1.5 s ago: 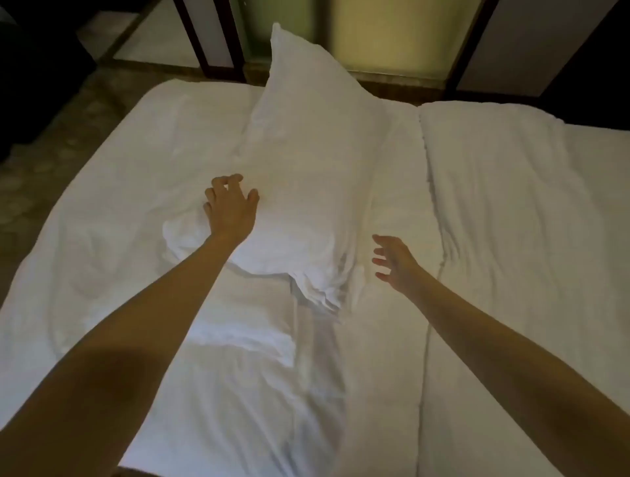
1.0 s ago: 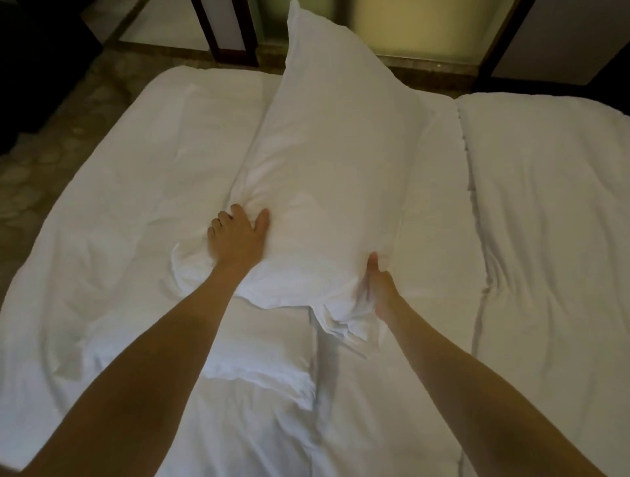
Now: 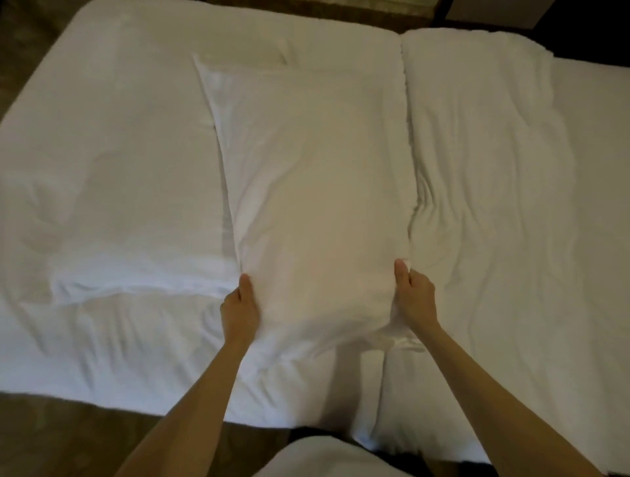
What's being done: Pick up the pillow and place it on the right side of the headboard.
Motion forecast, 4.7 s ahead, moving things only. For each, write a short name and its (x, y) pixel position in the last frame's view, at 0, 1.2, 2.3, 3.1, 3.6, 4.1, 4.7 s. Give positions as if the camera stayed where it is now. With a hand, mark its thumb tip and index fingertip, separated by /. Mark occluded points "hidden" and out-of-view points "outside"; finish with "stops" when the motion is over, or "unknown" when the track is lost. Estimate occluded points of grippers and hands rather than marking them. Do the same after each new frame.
plump white pillow: (317, 207) (319, 247) outside outside outside outside outside
left hand: (243, 277)/(260, 301) (255, 218)/(265, 232) (571, 260)/(555, 269) outside outside outside outside
right hand: (401, 264)/(395, 292) (387, 226)/(379, 240) outside outside outside outside outside

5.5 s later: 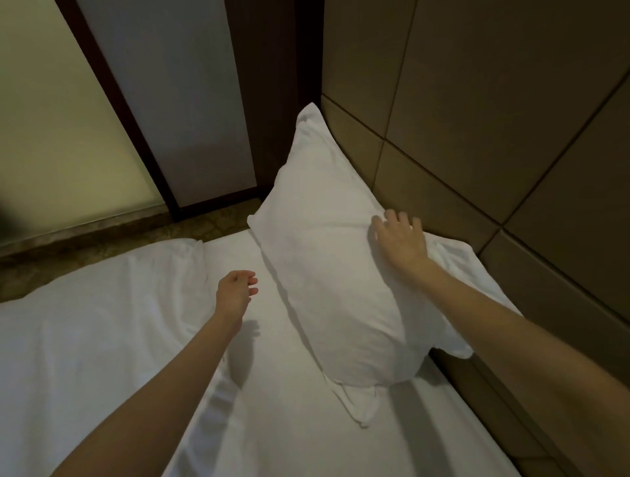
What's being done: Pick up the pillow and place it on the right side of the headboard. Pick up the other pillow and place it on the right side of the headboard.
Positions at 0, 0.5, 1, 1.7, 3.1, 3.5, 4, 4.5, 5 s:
plump white pillow: (343, 268) (356, 272) (348, 287) stops
left hand: (241, 275)/(251, 273) (238, 299)/(253, 297) (215, 374)/(240, 366) outside unknown
right hand: (383, 232)/(381, 224) (397, 288)/(396, 254) (407, 313)/(400, 295) outside unknown

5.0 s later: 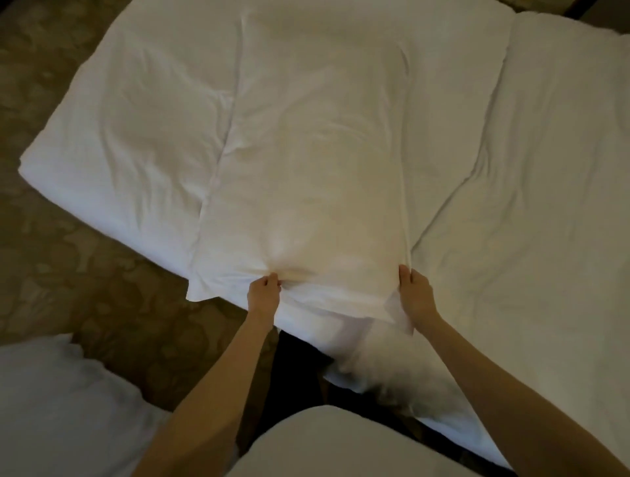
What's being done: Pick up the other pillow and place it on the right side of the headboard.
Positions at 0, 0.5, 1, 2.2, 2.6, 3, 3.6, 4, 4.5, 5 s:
flatter white pillow: (310, 167) (313, 186) (314, 190) (468, 249) outside outside outside outside outside outside
left hand: (273, 275)/(283, 289) (259, 269)/(271, 269) (236, 162)/(233, 162) (459, 157)/(464, 190) outside outside outside outside outside outside
right hand: (404, 265)/(394, 282) (410, 280)/(407, 287) (385, 173)/(395, 181) outside outside outside outside outside outside outside

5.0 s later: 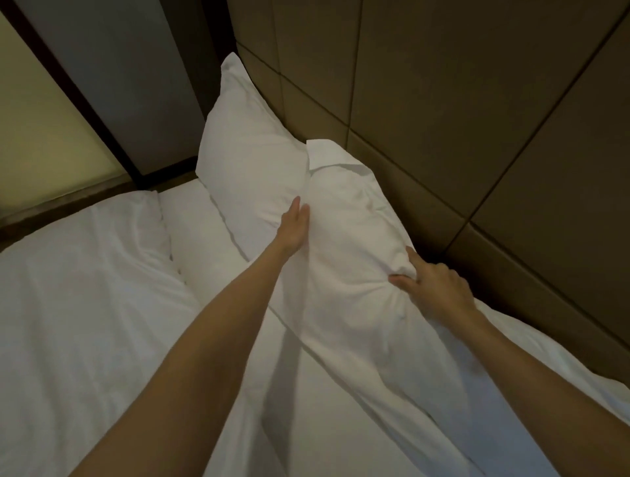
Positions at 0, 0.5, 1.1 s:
flatter white pillow: (384, 325) (412, 333) (412, 337)
left hand: (304, 201)/(297, 199) (327, 210)/(327, 214) (316, 229)/(317, 224)
right hand: (391, 272)/(409, 244) (413, 277)/(430, 258) (441, 264)/(442, 260)

